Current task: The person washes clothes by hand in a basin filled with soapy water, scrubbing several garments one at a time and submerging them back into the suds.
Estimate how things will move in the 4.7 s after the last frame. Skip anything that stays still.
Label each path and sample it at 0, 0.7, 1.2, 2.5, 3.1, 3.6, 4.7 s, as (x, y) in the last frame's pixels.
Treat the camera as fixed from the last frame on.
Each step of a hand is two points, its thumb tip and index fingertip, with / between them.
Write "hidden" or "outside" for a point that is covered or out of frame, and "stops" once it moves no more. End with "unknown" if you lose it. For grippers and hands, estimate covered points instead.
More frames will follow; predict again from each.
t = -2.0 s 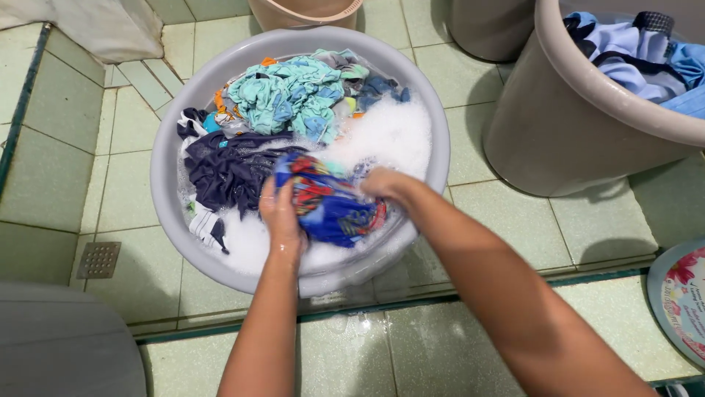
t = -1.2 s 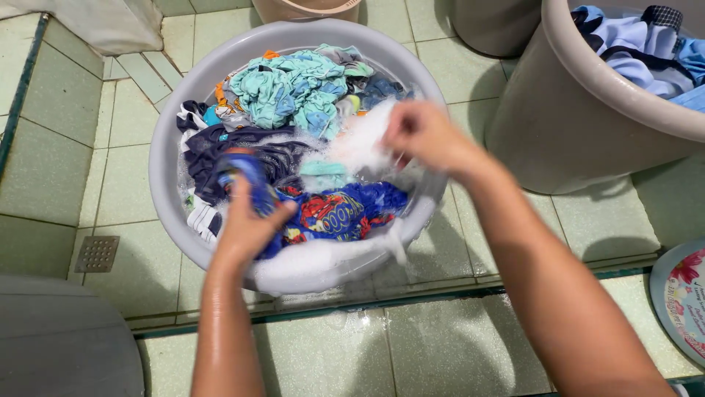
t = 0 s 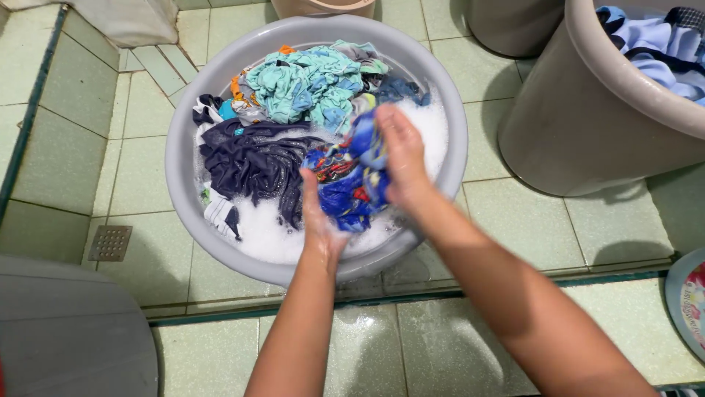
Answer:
royal blue garment with red cartoon print: (350, 182) (347, 189) (364, 192) (345, 193) (336, 199) (364, 210) (362, 202)
left hand: (308, 169)/(344, 159) (344, 171)/(363, 174) (361, 209)/(364, 200) (348, 165)/(375, 160) (351, 166)/(375, 172) (350, 237)/(349, 230) (343, 176)/(359, 190)
right hand: (381, 102)/(367, 107) (329, 195)/(341, 200) (373, 154)/(386, 155) (341, 194)/(336, 192) (346, 180)/(348, 191) (374, 219)/(378, 201) (374, 151)/(384, 159)

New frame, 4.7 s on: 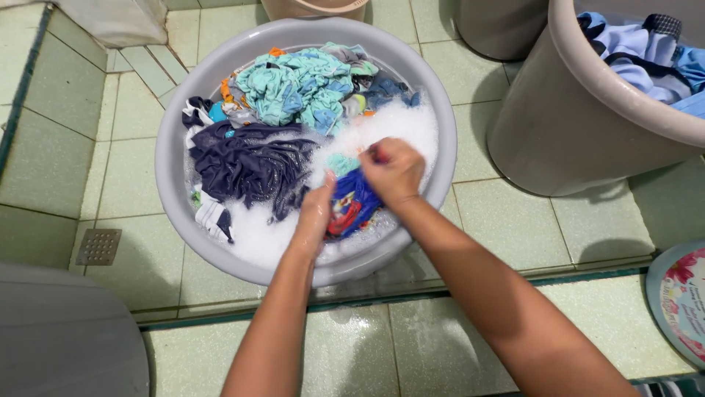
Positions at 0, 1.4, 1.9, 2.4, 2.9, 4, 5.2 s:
royal blue garment with red cartoon print: (355, 202) (372, 131) (360, 182) (340, 195) (377, 155) hidden outside
left hand: (335, 176)/(352, 189) (348, 161)/(342, 167) (320, 131)/(364, 152) (308, 138)/(342, 140) (361, 139)/(353, 130) (352, 219)/(337, 207) (348, 236)/(344, 239)
right hand: (366, 151)/(376, 158) (351, 128)/(357, 100) (372, 144)/(351, 138) (339, 207)/(344, 185) (386, 147)/(372, 146) unknown

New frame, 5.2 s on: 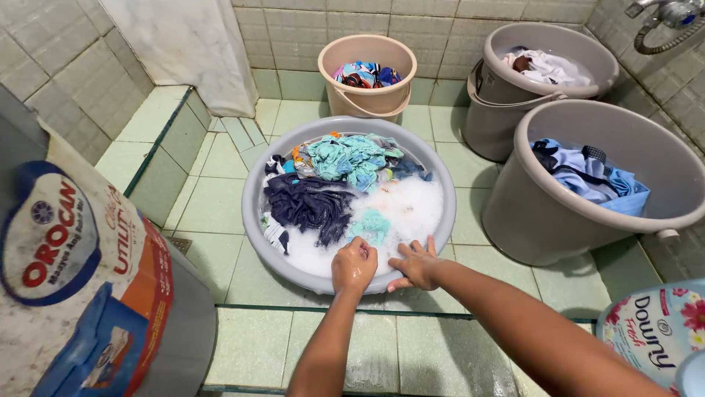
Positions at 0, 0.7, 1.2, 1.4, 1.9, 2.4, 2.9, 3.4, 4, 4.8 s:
small mint green cloth: (369, 226) (369, 226) (369, 226) (369, 226) (311, 204) (327, 186) (322, 179) stops
light grey garment with orange and white print: hidden hidden hidden hidden (350, 228) (355, 219) (360, 213) (364, 207) (374, 211) (323, 217)
left hand: (369, 249)/(366, 252) (359, 267)/(354, 267) (361, 258)/(355, 234) (361, 255)/(354, 237) (313, 204)/(302, 212) (351, 207)/(340, 186) (349, 242)/(351, 220) (338, 195)/(343, 198) (377, 216)/(375, 199) (316, 237)/(317, 233)
right hand: (388, 294)/(390, 267) (389, 280)/(389, 252) (367, 283)/(378, 254) (370, 254)/(377, 236) (391, 231)/(393, 228) (365, 218)/(363, 219) (396, 210)/(401, 198) (396, 195)/(393, 173) (378, 225)/(377, 219) (387, 251)/(387, 249)

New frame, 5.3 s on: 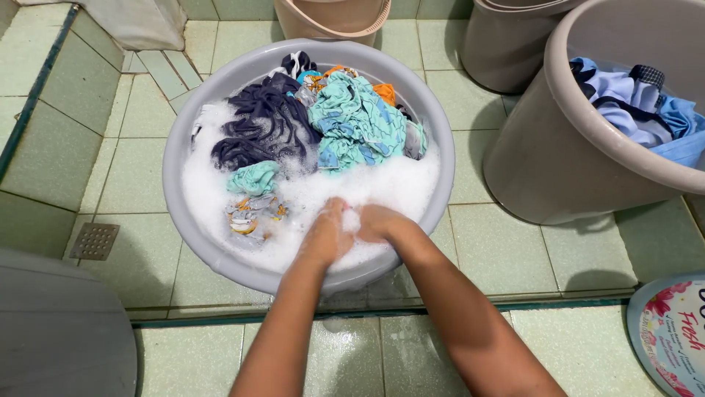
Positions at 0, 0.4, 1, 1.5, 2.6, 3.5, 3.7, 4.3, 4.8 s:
slate blue garment with yellow print: hidden (365, 199) (343, 203) (340, 194) (342, 211) (356, 204) (350, 138) (301, 185) (318, 193)
left hand: (349, 231)/(344, 209) (327, 228)/(320, 220) (324, 183)/(310, 187) (338, 233)/(336, 229) (310, 203)/(308, 198) (357, 171)/(353, 140) (347, 111)/(350, 108) (270, 96)/(300, 107) (258, 146)/(270, 149)
right hand: (357, 233)/(361, 222) (363, 202)/(367, 188) (374, 165)/(382, 166) (372, 218)/(374, 214) (396, 143)/(408, 161) (346, 121)/(349, 126) (347, 6)/(348, 10) (368, 168)/(369, 177) (391, 99)/(401, 102)

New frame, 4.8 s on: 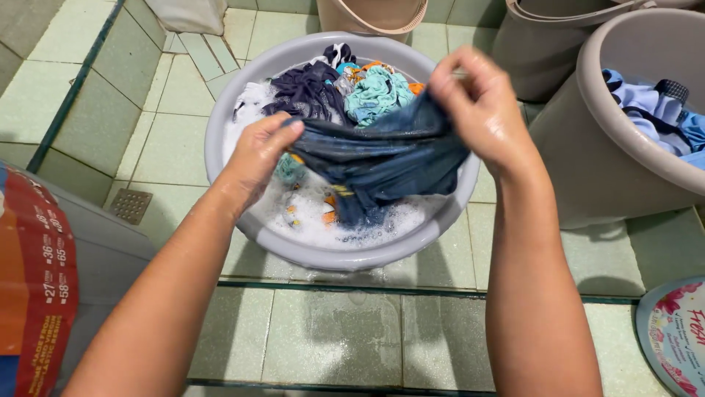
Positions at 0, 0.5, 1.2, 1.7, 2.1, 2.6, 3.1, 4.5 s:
slate blue garment with yellow print: (374, 160) (345, 205) (362, 139) (367, 182) (387, 182) (372, 187) (369, 199) (368, 154)
left hand: (301, 128)/(309, 131) (341, 237)/(346, 221) (332, 62)/(352, 60) (356, 138)/(380, 148) (376, 154)/(394, 171) (366, 155)/(377, 169) (345, 226)/(335, 226) (315, 81)/(346, 109)
right hand: (432, 89)/(438, 94) (367, 204)/(372, 202) (368, 164)/(355, 166) (359, 142)/(355, 158) (411, 137)/(408, 152) (399, 147)/(415, 154) (370, 219)/(377, 210) (412, 163)/(402, 147)

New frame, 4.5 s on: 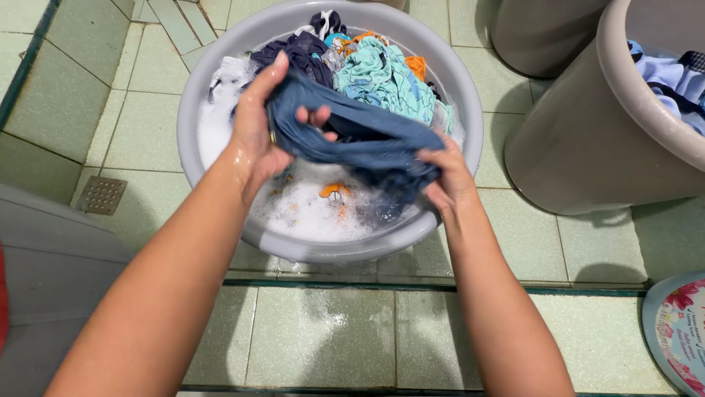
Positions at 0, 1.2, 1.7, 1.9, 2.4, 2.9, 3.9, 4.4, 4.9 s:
slate blue garment with yellow print: (358, 138) (360, 185) (351, 107) (341, 135) (349, 153) (368, 172) (356, 163) (380, 151) (382, 171)
left hand: (292, 51)/(332, 84) (341, 200)/(347, 188) (320, 33)/(334, 35) (297, 51)/(306, 53) (352, 136)/(367, 139) (372, 133)/(384, 145) (354, 120)/(361, 113) (350, 116)/(361, 128) (369, 145)/(385, 154)
right hand: (409, 149)/(398, 129) (379, 197)/(374, 190) (387, 162)/(387, 144) (414, 165)/(403, 152) (349, 145)/(351, 147) (376, 152)/(364, 159) (364, 184)/(366, 177) (427, 96)/(401, 103) (394, 123)/(397, 141)

